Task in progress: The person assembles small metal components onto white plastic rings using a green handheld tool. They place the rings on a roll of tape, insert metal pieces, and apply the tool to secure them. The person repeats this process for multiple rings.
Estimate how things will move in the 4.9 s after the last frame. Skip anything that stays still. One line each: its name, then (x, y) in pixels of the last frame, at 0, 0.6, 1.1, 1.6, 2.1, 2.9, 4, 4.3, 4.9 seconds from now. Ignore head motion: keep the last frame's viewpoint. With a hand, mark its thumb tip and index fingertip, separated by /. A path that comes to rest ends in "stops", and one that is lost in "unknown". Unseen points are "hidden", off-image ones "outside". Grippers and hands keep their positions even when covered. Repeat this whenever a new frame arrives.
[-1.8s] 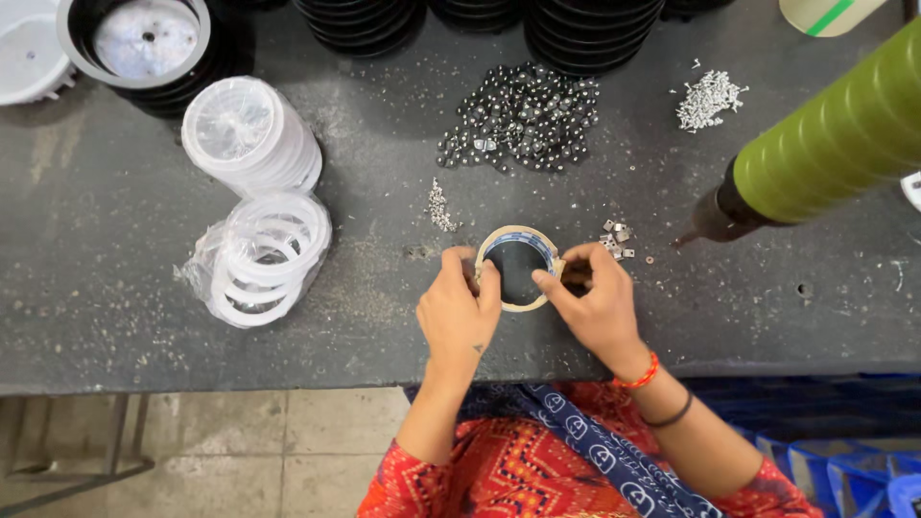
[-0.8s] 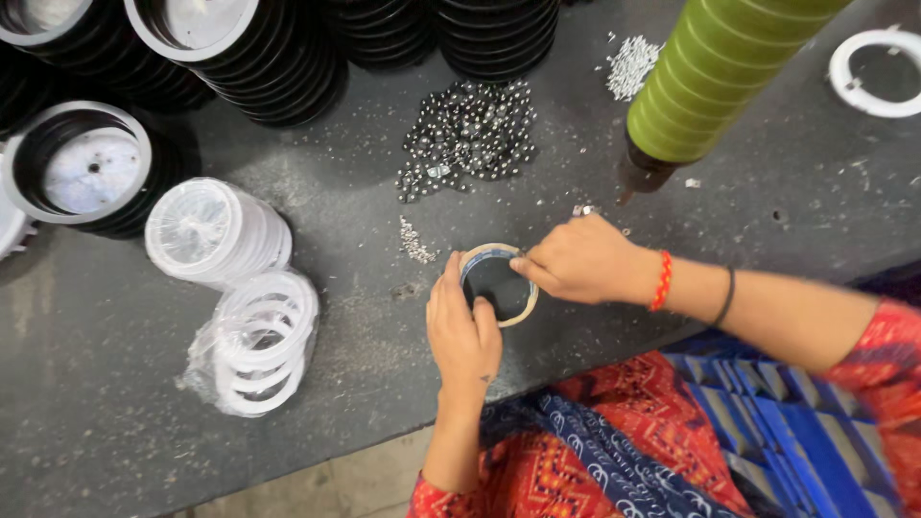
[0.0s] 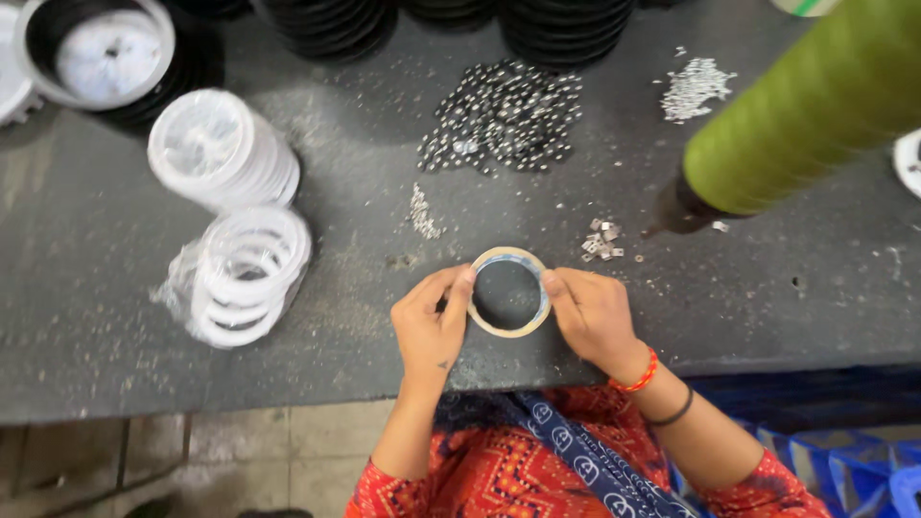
left hand: (466, 274)/(464, 267) (477, 290)/(469, 286) (460, 300)/(491, 278) (471, 283)/(476, 286) (470, 288)/(469, 285) (463, 270)/(476, 265) (460, 258)/(462, 255) (444, 259)/(440, 253) (302, 291)/(297, 282)
right hand: (549, 274)/(556, 295) (558, 278)/(568, 305) (564, 277)/(572, 304) (559, 276)/(566, 303) (557, 274)/(567, 303) (556, 272)/(560, 297) (562, 273)/(565, 297) (562, 272)/(566, 297) (592, 282)/(620, 259)

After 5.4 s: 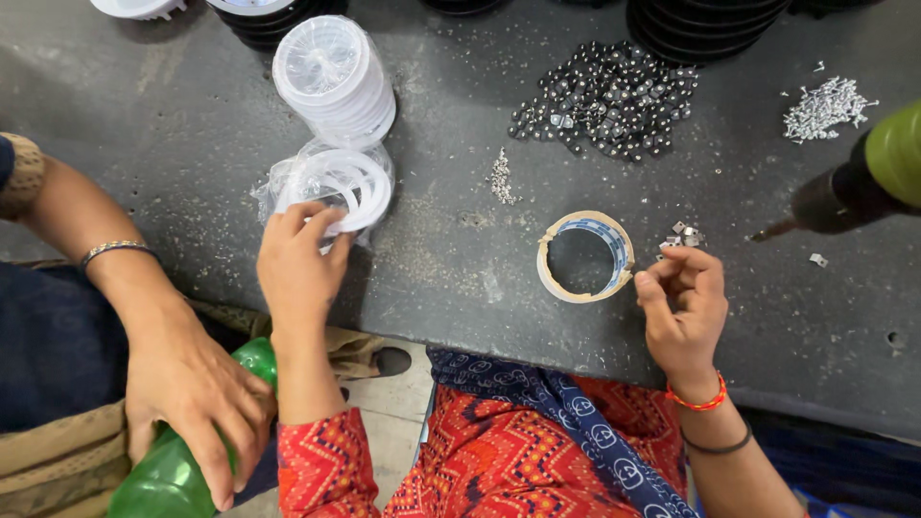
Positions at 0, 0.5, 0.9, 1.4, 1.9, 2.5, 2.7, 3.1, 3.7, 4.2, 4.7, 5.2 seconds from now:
white plastic ring: (335, 191) (324, 202) (297, 245) (543, 368) (586, 242) (588, 254) (587, 251) (586, 255) (574, 245) stops
small square metal clip: hidden hidden hidden hidden hidden hidden hidden hidden hidden hidden (682, 248) (644, 297)
left hand: (344, 236)/(339, 217) (333, 223)/(290, 231) (324, 217)/(271, 218) (542, 331)/(546, 298) (574, 306)/(534, 246) (532, 254)/(528, 229) (541, 255)/(536, 223) (531, 253)/(536, 229) (530, 251)/(524, 228) (534, 252)/(523, 226) (535, 251)/(527, 224) (536, 283)/(520, 260)
right hand: (644, 277)/(666, 253) (635, 273)/(652, 251) (635, 271)/(646, 256) (601, 369)/(584, 366) (623, 270)/(618, 253) (626, 277)/(640, 241) (638, 271)/(643, 247) (627, 262)/(635, 247) (669, 256)/(705, 225) (719, 251)/(720, 237) (688, 255)/(696, 245) (663, 305)/(660, 290)

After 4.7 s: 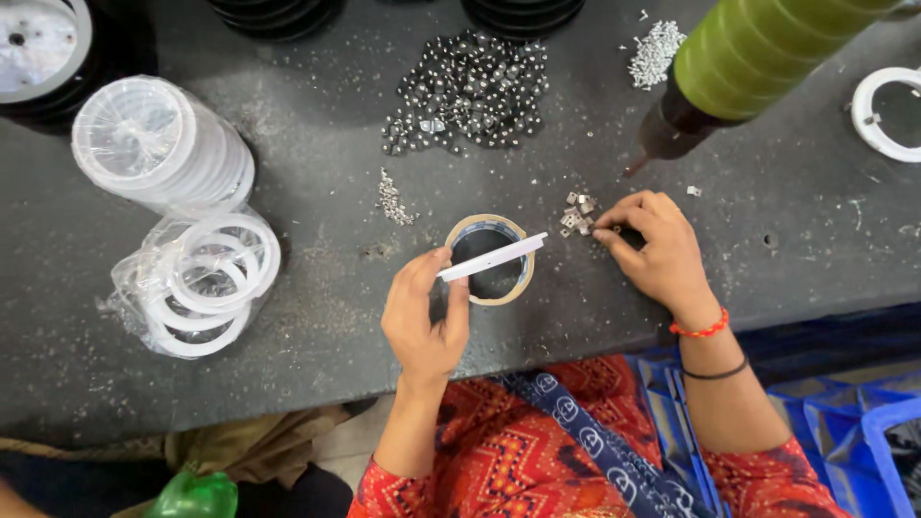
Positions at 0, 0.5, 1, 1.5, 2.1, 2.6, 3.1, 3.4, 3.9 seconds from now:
white plastic ring: (492, 256) (492, 268) (492, 268) (492, 268) (501, 280) (504, 278) (498, 276) stops
small square metal clip: (594, 230) (573, 292) (541, 341) (513, 314) (503, 285) (507, 282) (502, 276) stops
left hand: (458, 276)/(441, 253) (467, 312)/(443, 298) (539, 354)/(533, 344) (503, 326)/(511, 311) (494, 299)/(504, 287) (496, 297)/(506, 291) (495, 295)/(503, 287) stops
right hand: (601, 236)/(606, 224) (592, 295)/(586, 282) (563, 339)/(558, 322) (569, 279)/(572, 239) (539, 285)/(537, 264) (543, 282)/(539, 264) (536, 280)/(534, 262) (543, 285)/(537, 265) (458, 215)/(447, 207)

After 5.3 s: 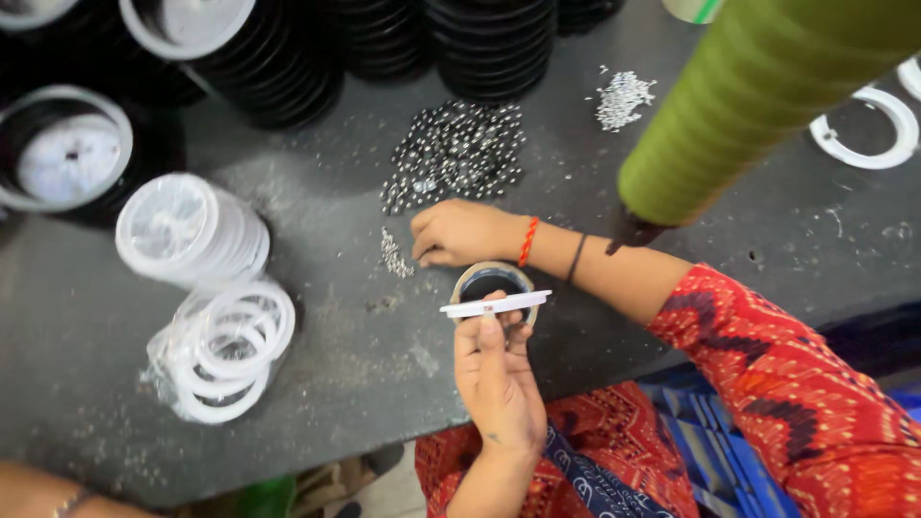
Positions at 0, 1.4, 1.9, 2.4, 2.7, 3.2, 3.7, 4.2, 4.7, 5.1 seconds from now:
white plastic ring: (495, 304) (493, 293) (492, 288) stops
green electric screwdriver: (741, 108) (741, 108) (741, 108) (741, 108) (741, 108) (741, 108) (681, 114) (619, 146) (630, 151) (625, 152)
small square metal clip: (488, 308) (491, 296) hidden hidden hidden hidden (492, 283) stops
left hand: (483, 323)/(491, 310) (488, 315)/(495, 303) (489, 307)/(496, 299) (488, 305)/(497, 298) (488, 304)/(496, 298) (488, 305)/(499, 296) (491, 300)/(497, 293) stops
right hand: (425, 268)/(420, 260) (506, 302)/(500, 287) (514, 303)/(487, 291) (531, 300)/(486, 288) (523, 303)/(485, 290) (520, 303)/(482, 288) (633, 119)/(631, 125) (491, 195)/(519, 161) (507, 202)/(534, 169) (496, 210)/(525, 172)

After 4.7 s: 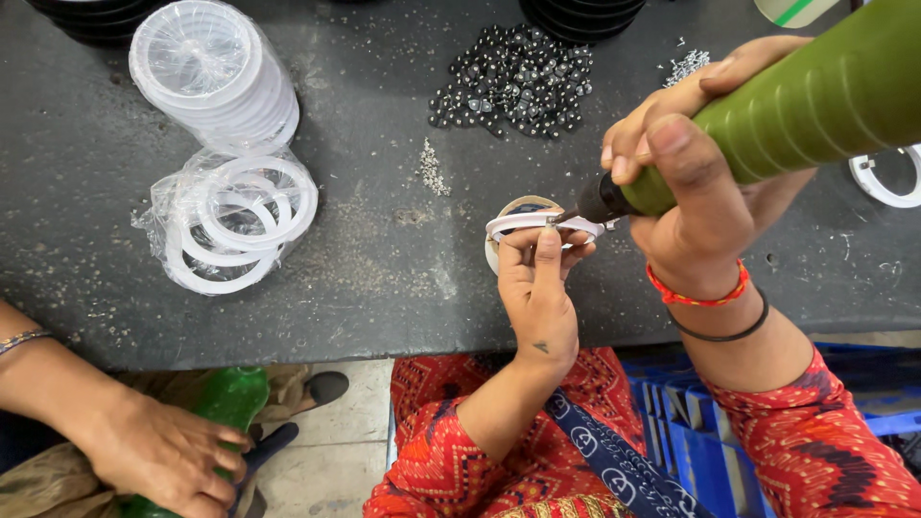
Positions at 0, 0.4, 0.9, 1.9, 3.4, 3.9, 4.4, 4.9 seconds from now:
white plastic ring: (544, 224) (546, 225) (545, 225) (552, 235) (545, 237) (538, 245) (541, 243) (544, 239)
green electric screwdriver: (763, 115) (756, 116) (735, 101) outside (826, 84) (725, 91) (727, 70) (885, 102)
small square metal clip: (550, 222) (551, 222) (551, 222) (566, 227) (551, 230) (548, 230) (558, 235) (571, 242)
tiny silver screw: (550, 220) (551, 221) (551, 221) (567, 225) (552, 228) (548, 228) (558, 233) (570, 239)
left hand: (545, 234)/(552, 231) (548, 234)/(556, 230) (550, 234)/(555, 230) (537, 211)/(537, 218) (523, 206)/(525, 223) (526, 193)/(520, 222) (524, 190)/(529, 201) (527, 202)/(512, 235)
right hand: (679, 116)/(721, 87) (658, 123)/(707, 88) (606, 131)/(663, 82) (705, 135)/(763, 79) (689, 136)/(731, 97) (647, 154)/(702, 105) (547, 178)/(596, 108) (807, 109)/(791, 78)

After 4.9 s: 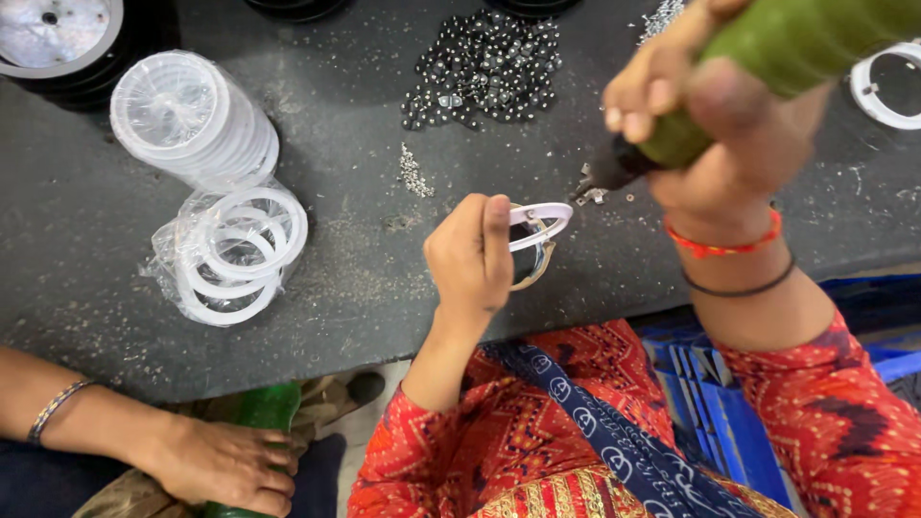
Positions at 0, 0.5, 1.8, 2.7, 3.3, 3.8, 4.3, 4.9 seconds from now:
green electric screwdriver: (748, 72) (744, 115) (718, 106) (917, 45) (812, 61) (772, 121) (738, 80) (717, 138)
small square metal clip: (541, 228) (551, 237) (535, 240) (526, 239) stops
left hand: (496, 195)/(491, 227) (515, 250)/(522, 243) (506, 245)/(517, 254) (547, 253)/(506, 252) (538, 248)/(509, 247) stops
right hand: (727, 69)/(714, 37) (763, 98)/(744, 50) (792, 128)/(706, 59) outside outside (875, 50)/outside (801, 55)/outside (801, 82)/(804, 8)

